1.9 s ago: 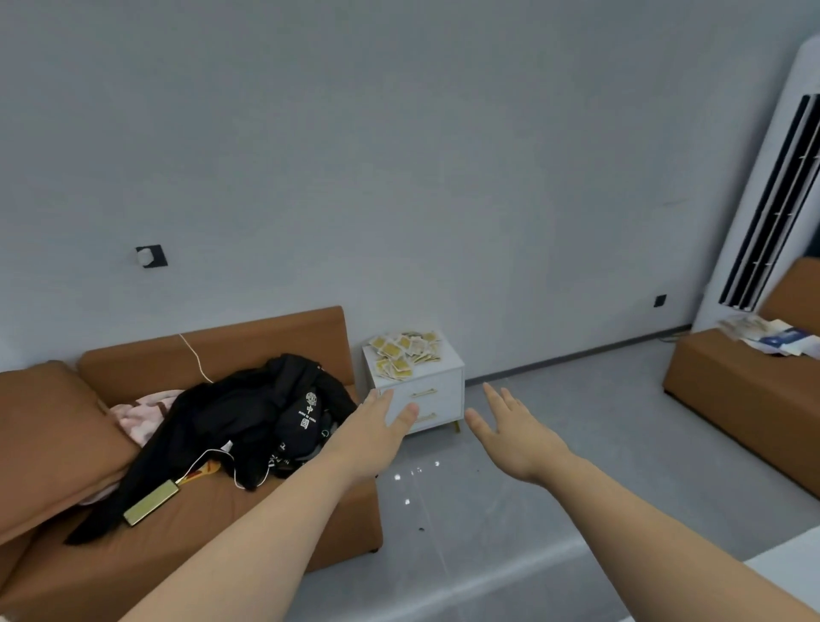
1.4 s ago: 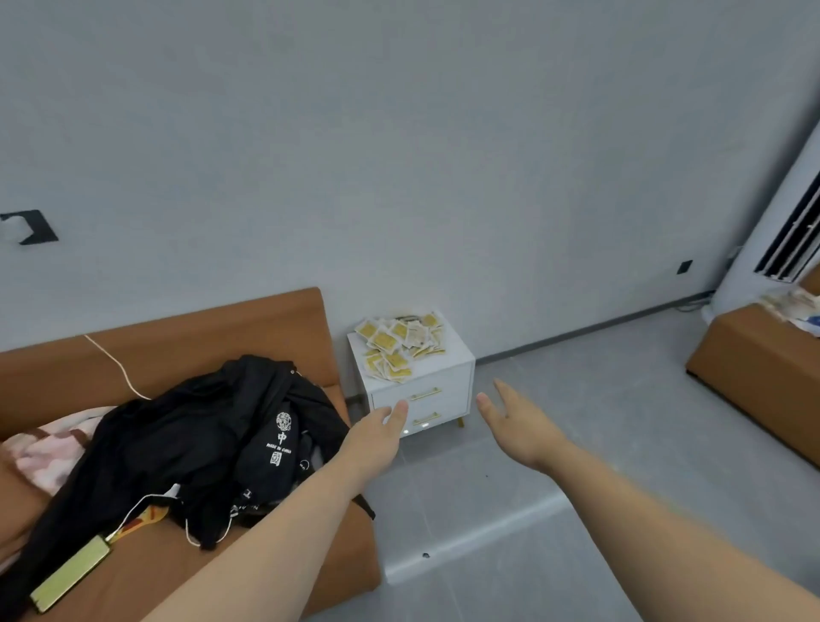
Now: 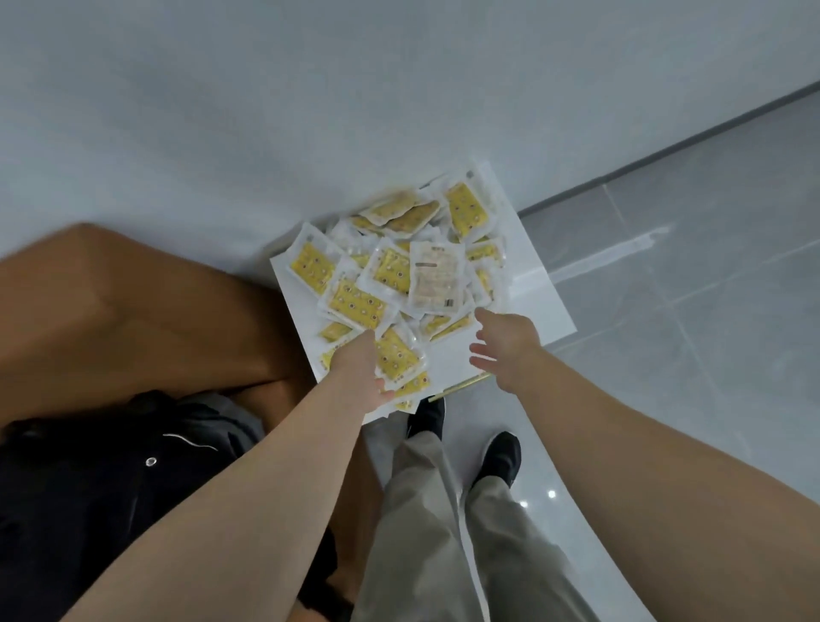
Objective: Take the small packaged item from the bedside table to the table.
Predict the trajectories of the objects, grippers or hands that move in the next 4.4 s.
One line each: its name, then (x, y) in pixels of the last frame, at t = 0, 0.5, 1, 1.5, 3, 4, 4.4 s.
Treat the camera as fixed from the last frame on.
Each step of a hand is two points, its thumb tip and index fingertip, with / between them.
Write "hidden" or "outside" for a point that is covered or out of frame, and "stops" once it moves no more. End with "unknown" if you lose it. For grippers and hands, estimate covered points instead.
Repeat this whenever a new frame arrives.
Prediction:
bunch of yellow-and-white sachets: (340, 285) (339, 282) (337, 286) (340, 279) (310, 253) (321, 250) (313, 220)
bunch of yellow and beige sachets: (425, 276) (419, 275) (416, 271) (411, 268) (456, 286) (466, 295) (496, 258)
left hand: (376, 334)/(373, 348) (354, 279)/(355, 306) (319, 251)/(294, 273) (356, 267)/(297, 277) (310, 233)/(288, 240) (313, 228)/(307, 248) (296, 197)/(317, 203)
right hand: (474, 315)/(476, 327) (442, 279)/(453, 295) (419, 272)/(458, 287) (407, 274)/(446, 279) (453, 293)/(470, 291) (460, 307)/(477, 297) (491, 284)/(507, 267)

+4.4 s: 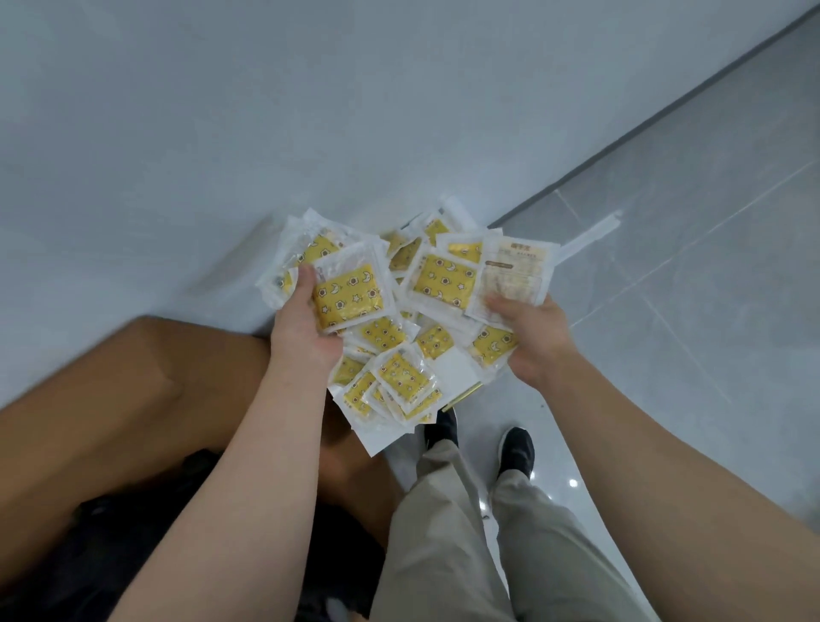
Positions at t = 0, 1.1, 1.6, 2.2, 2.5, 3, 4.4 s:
bunch of yellow-and-white sachets: (333, 280) outside outside outside outside outside outside
bunch of yellow and beige sachets: (480, 285) outside outside outside outside outside outside
left hand: (315, 264)/(329, 263) outside outside outside outside outside outside
right hand: (480, 303)/(490, 286) outside outside outside outside outside outside

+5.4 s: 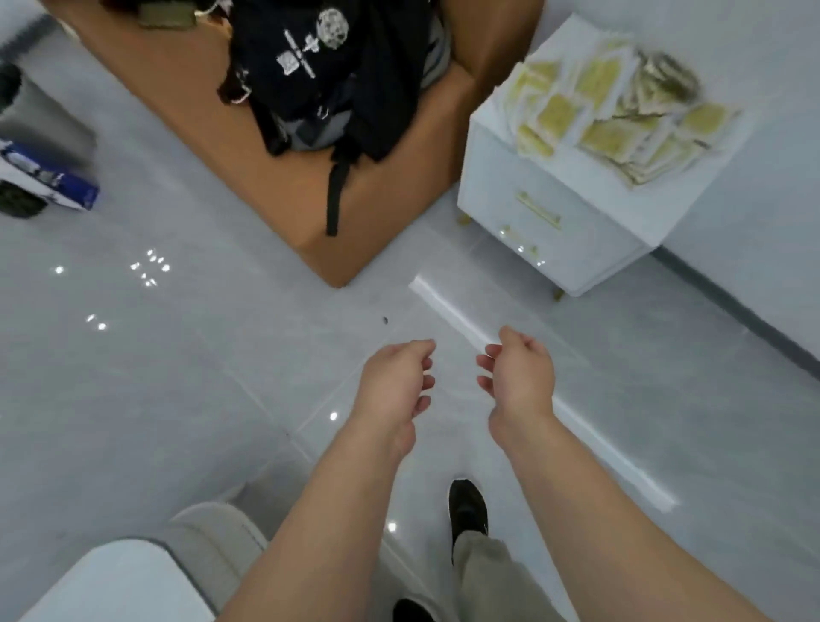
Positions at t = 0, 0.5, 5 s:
bunch of yellow-and-white sachets: (545, 118) (545, 118) (441, 186)
left hand: (429, 343)/(430, 348) (466, 117)/(467, 121) (450, 183)/(440, 168)
right hand: (507, 331)/(500, 332) (589, 133)/(581, 145) (604, 92)/(618, 95)

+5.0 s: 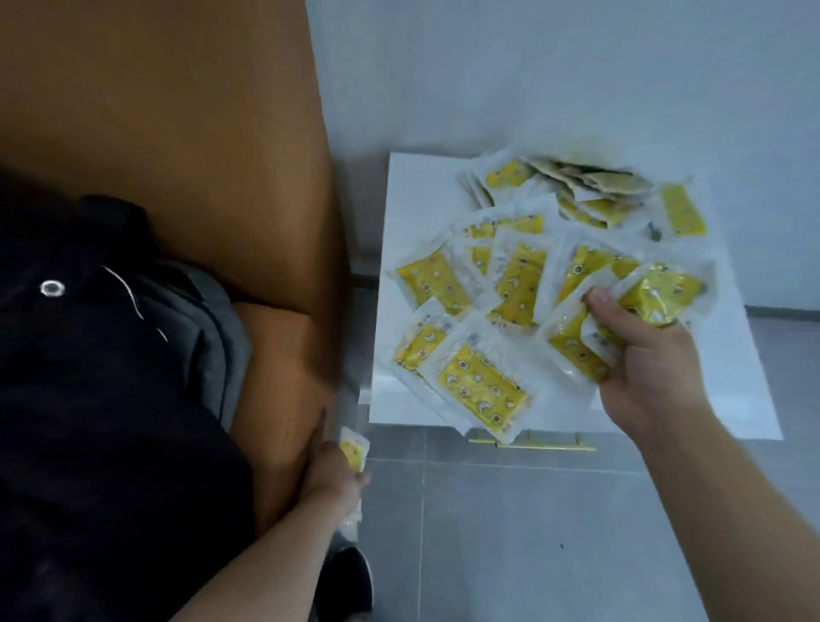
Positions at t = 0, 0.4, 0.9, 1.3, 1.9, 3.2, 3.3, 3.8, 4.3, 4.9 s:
bunch of yellow-and-white sachets: (352, 462) (459, 380) (513, 358) (521, 366) (679, 395) hidden hidden hidden hidden hidden
bunch of yellow-and-white sachets: (621, 305) (757, 341) (791, 420) (786, 434) outside hidden hidden hidden hidden hidden
left hand: (367, 459)/(331, 436) (479, 385)/(445, 394) (517, 358)/(436, 330) (523, 353)/(423, 317) (644, 313)/(522, 322) unknown
right hand: (586, 295)/(588, 273) (674, 325)/(673, 313) (700, 394)/(695, 376) (700, 400)/(697, 384) outside unknown

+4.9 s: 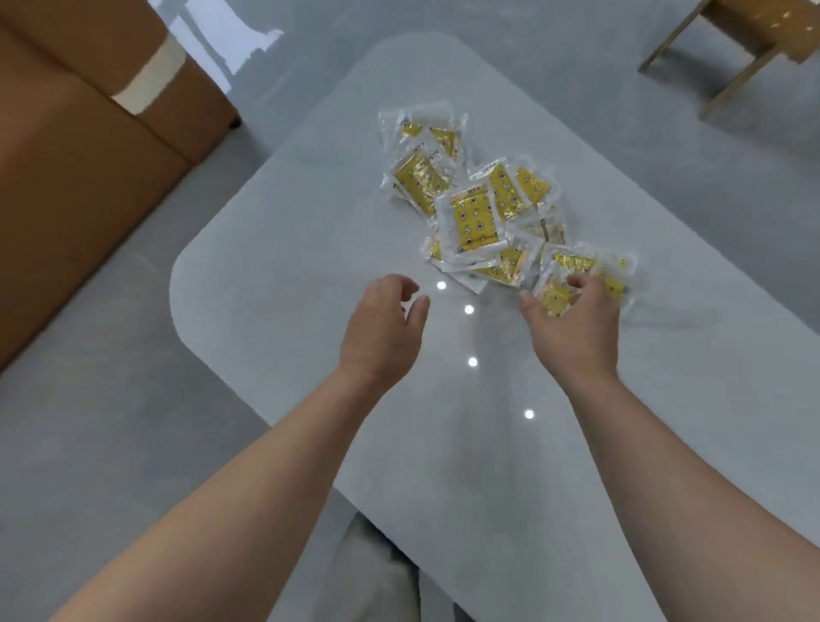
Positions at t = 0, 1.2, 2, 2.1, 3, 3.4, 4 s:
left hand: (421, 297)/(413, 289) outside outside outside outside outside outside
right hand: (522, 290)/(569, 277) outside outside outside outside outside outside

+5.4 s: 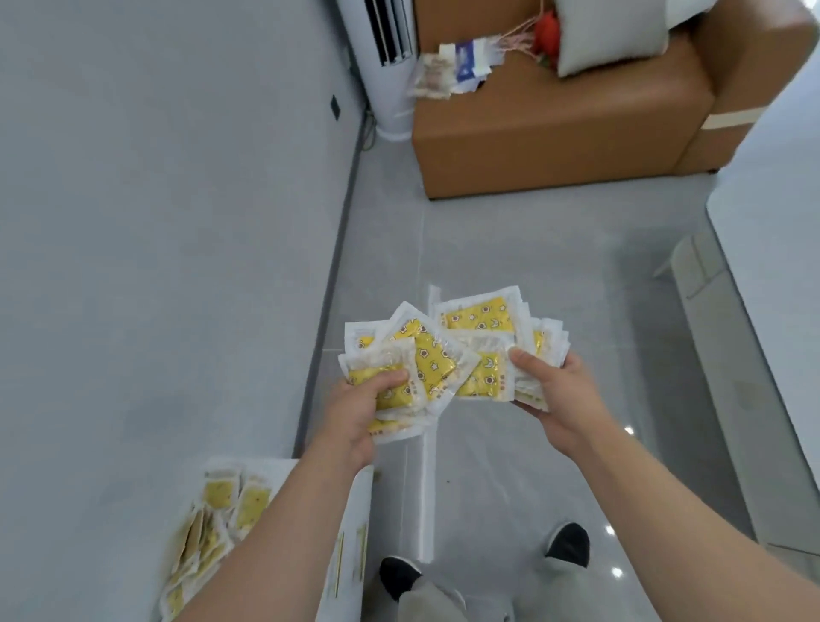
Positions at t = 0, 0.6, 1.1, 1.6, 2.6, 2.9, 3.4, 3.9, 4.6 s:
bunch of yellow-and-white sachets: (404, 369) (686, 232) outside outside outside outside outside hidden hidden
bunch of yellow-and-white sachets: (502, 346) (815, 254) outside outside outside outside outside hidden hidden
left hand: (409, 381)/(400, 366) (714, 234)/(682, 232) outside outside outside outside outside (570, 314)/(569, 328) (363, 615)/(376, 611)
right hand: (507, 355)/(515, 342) outside outside outside outside outside outside (600, 283)/(604, 306) (377, 517)/(391, 537)

